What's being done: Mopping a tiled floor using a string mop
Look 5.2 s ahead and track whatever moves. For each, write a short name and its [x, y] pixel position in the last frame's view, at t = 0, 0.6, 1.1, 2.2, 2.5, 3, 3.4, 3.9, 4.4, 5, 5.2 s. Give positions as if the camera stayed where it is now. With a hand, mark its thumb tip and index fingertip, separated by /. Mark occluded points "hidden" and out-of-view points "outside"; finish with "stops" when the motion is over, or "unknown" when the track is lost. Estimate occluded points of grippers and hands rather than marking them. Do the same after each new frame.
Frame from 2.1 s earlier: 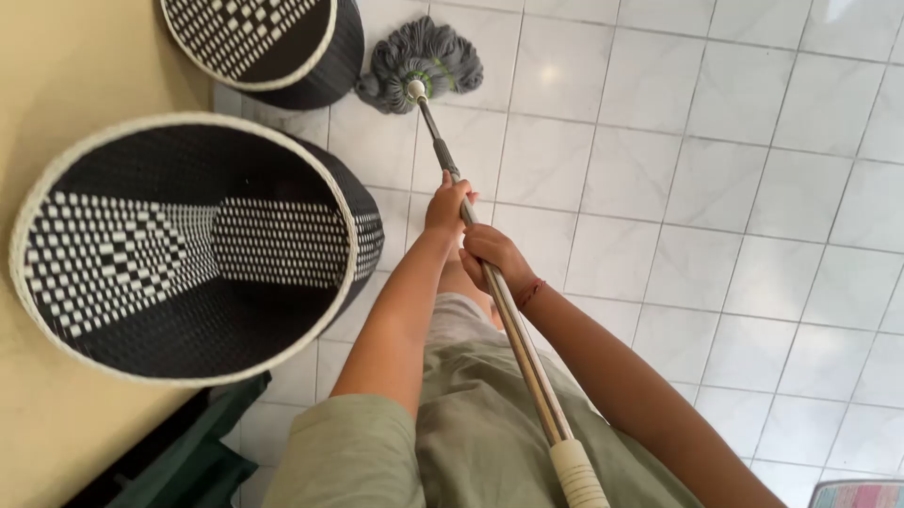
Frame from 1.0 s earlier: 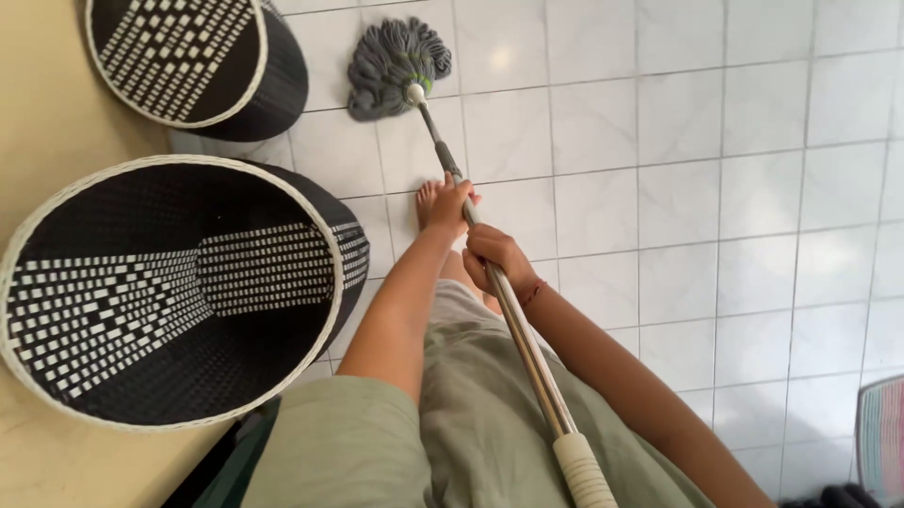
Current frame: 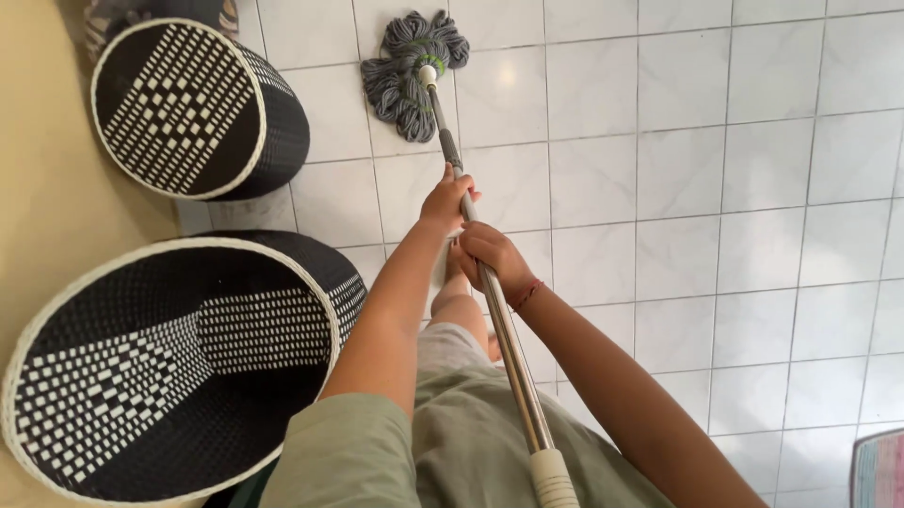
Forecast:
grey string mop with metal handle: [449, 147] [486, 185] [583, 274] [606, 181] [642, 251] [684, 278] [710, 186] [720, 128] [769, 238] [798, 236] [827, 184]
left hand: [482, 195]/[474, 192] [518, 225]/[510, 221] [601, 302]/[589, 301] [615, 223]/[600, 224] [649, 283]/[638, 278] [678, 310]/[667, 306] [715, 229]/[675, 198] [699, 182]/[692, 179] [734, 281]/[727, 276] [759, 271]/[752, 265] [782, 222]/[775, 217]
right hand: [455, 248]/[467, 261] [518, 292]/[513, 285] [621, 393]/[615, 387] [657, 290]/[650, 285] [696, 373]/[689, 364] [729, 396]/[722, 390] [753, 293]/[746, 287] [784, 228]/[776, 224] [837, 362]/[830, 353] [870, 353]/[861, 344] outside/[903, 287]

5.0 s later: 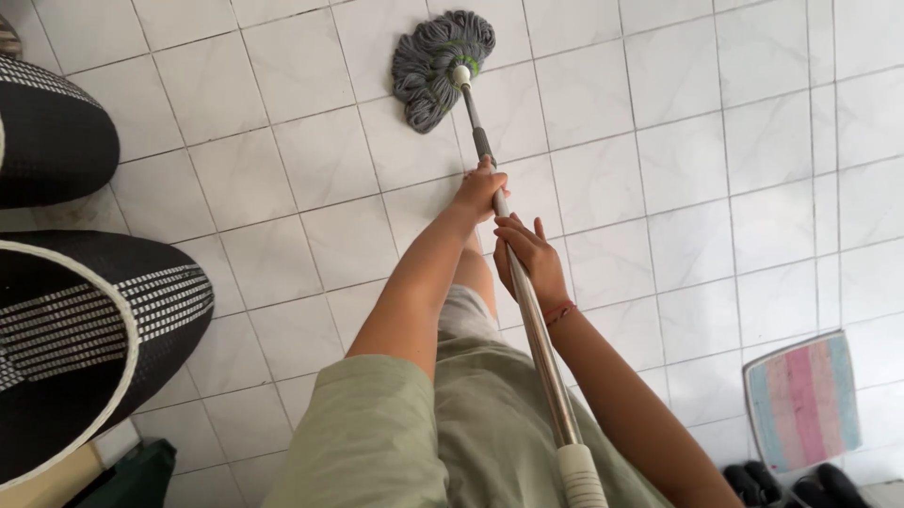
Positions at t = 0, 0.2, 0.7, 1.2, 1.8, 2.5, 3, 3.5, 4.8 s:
grey string mop with metal handle: [482, 143] [494, 83] outside [567, 80] [624, 132] outside [659, 10] [711, 107] outside
left hand: [509, 192]/[504, 188] [521, 138]/[516, 135] [532, 75]/[525, 58] [580, 144]/[569, 123] [621, 192]/[617, 185] [623, 44]/[616, 36] [642, 92]/[638, 89] [691, 164]/[684, 161] [736, 47]/[729, 45]
right hand: [500, 243]/[494, 236] [520, 175]/[513, 168] [543, 60]/[537, 54] [601, 175]/[596, 167] [672, 226]/[667, 219] [666, 24]/[660, 18] [700, 85]/[695, 84] [759, 199]/[752, 193] [873, 12]/[864, 10]

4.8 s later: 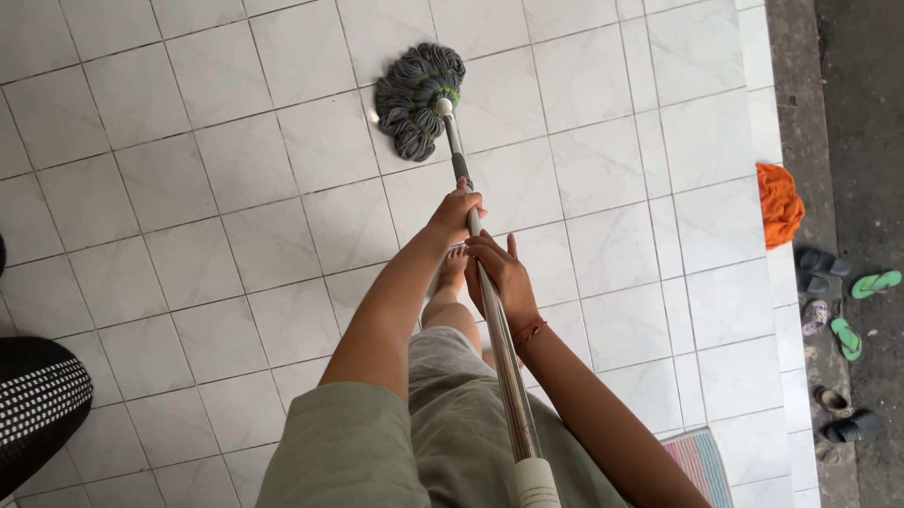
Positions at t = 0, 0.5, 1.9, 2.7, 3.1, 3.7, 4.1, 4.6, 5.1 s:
grey string mop with metal handle: [459, 167] [557, 257] [622, 136] [722, 214] [709, 156] [775, 82] [812, 144] [848, 154] [880, 34]
left hand: [489, 212]/[483, 210] [564, 291]/[560, 287] [623, 187]/[619, 185] [706, 254]/[698, 250] [693, 198]/[683, 196] [742, 137]/[734, 136] [767, 203]/[758, 197] [805, 201]/[774, 177] [819, 108]/[804, 104]
right hand: [468, 260]/[464, 257] [573, 367]/[571, 359] [682, 221]/[675, 221] [806, 315]/[796, 309] [774, 246]/[764, 239] [893, 151]/[880, 146] outside outside outside

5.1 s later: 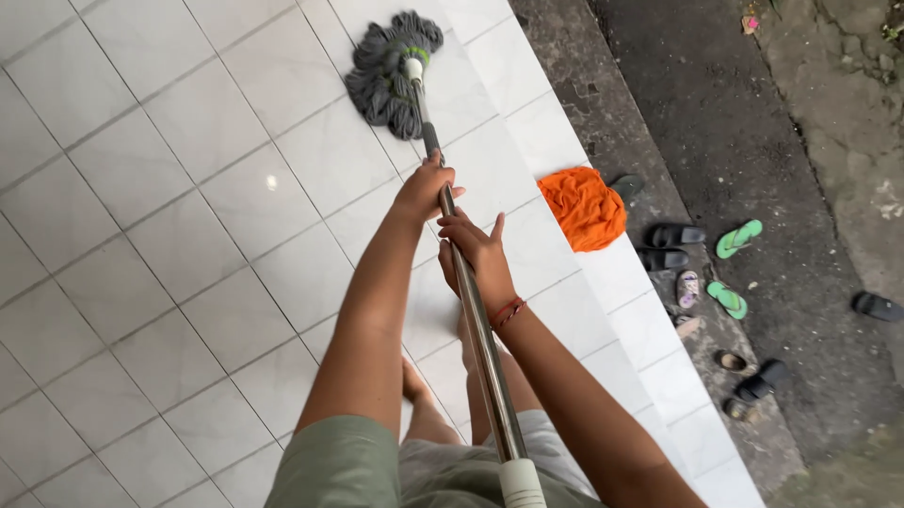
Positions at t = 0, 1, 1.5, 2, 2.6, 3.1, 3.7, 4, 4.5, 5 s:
grey string mop with metal handle: [431, 140] [421, 310] [452, 348] [520, 398] [495, 295] [505, 402] [454, 438] [376, 405] [356, 476] outside
left hand: [461, 191]/[449, 189] [459, 346]/[440, 339] [480, 372]/[466, 364] [541, 419]/[523, 419] [514, 322]/[496, 322] [536, 402]/[522, 405] [509, 424]/[500, 426] [438, 394]/[433, 396] [419, 461]/[412, 465] outside
right hand: [443, 241]/[439, 239] [400, 479]/[437, 479] outside outside [499, 428]/[516, 441] outside outside outside outside outside

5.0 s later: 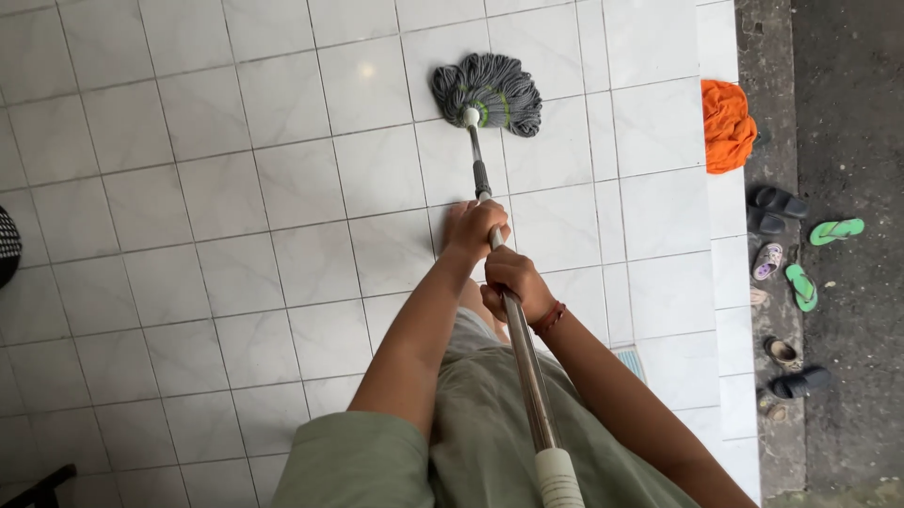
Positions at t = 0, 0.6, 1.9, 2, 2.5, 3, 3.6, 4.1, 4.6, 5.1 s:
grey string mop with metal handle: [480, 176] [438, 68] [364, 187] [361, 171] [329, 67] [314, 138] [268, 223] [253, 122] [231, 130] [183, 256]
left hand: [508, 226]/[495, 234] [472, 141]/[462, 144] [414, 235]/[402, 240] [413, 221]/[402, 226] [378, 141]/[367, 145] [370, 195]/[358, 197] [328, 263]/[321, 268] [323, 185]/[313, 189] [294, 192]/[283, 193] [267, 284]/[263, 287]
right hand: [477, 286]/[502, 294] [414, 154]/[437, 170] [341, 295]/[367, 307] [332, 273]/[361, 286] [287, 153]/[312, 171] [262, 237]/[287, 250] [223, 334]/[249, 346] [174, 216]/[199, 231] [161, 229]/[184, 243] [101, 376]/[127, 387]

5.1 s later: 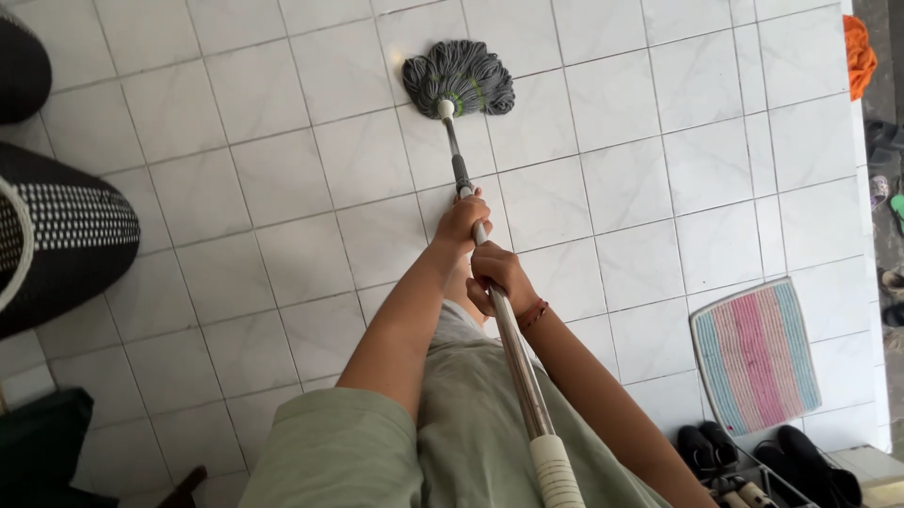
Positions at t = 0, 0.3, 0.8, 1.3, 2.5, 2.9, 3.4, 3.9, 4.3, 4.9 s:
grey string mop with metal handle: [460, 171] [445, 167] [402, 47] [383, 4] [297, 117] [250, 25] [217, 34] [187, 185] [197, 186] [86, 60]
left hand: [491, 217]/[484, 220] [485, 221]/[478, 219] [450, 132]/[443, 133] [420, 95]/[417, 96] [367, 179]/[360, 184] [328, 105]/[318, 109] [286, 101]/[276, 105] [252, 228]/[239, 231] [281, 226]/[270, 231] [173, 127]/[154, 131]
right hand: [468, 277]/[491, 288] [451, 271]/[471, 282] [387, 126]/[408, 136] [360, 88]/[385, 98] [284, 218]/[309, 226] [203, 103]/[231, 113] [169, 128]/[194, 129] [158, 304]/[186, 302] [149, 293]/[166, 298] [27, 160]/[52, 164]

